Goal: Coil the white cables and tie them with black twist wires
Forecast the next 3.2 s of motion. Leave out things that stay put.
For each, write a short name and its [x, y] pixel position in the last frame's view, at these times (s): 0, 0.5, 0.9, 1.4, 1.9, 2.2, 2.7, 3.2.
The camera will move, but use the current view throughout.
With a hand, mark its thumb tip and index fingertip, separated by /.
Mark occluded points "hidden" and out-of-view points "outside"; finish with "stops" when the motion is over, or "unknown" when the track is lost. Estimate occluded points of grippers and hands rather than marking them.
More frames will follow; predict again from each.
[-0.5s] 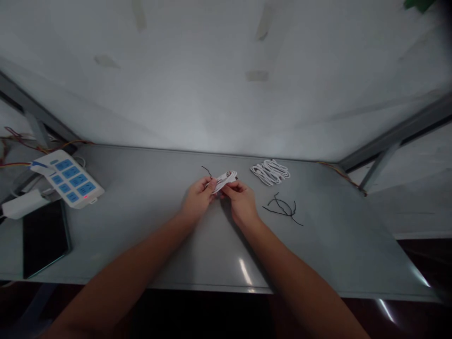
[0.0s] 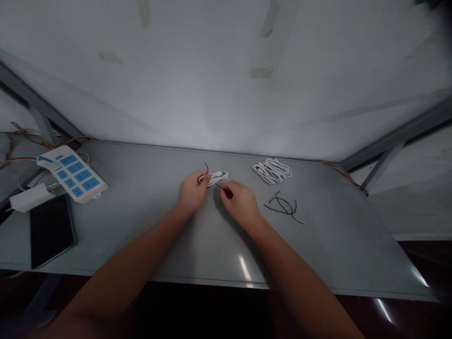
coiled white cable: [215, 178] [219, 180] [217, 190] [219, 184] [221, 184] [223, 183] [218, 181] [210, 179]
black twist tie: [210, 178] [212, 187] [216, 186] [221, 185] [224, 181] [222, 182] [218, 182] [215, 182]
left hand: [211, 175]/[212, 181] [219, 188]/[223, 193] [221, 181]/[224, 188] [220, 184]/[222, 185] [216, 186]/[223, 188] [218, 182]/[224, 198] [218, 184]/[224, 180] [211, 178]/[210, 176]
right hand: [222, 190]/[220, 193] [227, 191]/[215, 193] [227, 186]/[219, 190] [228, 185]/[221, 190] [226, 181]/[229, 183] [228, 184]/[228, 186] [221, 181]/[224, 183] [229, 180]/[226, 171]

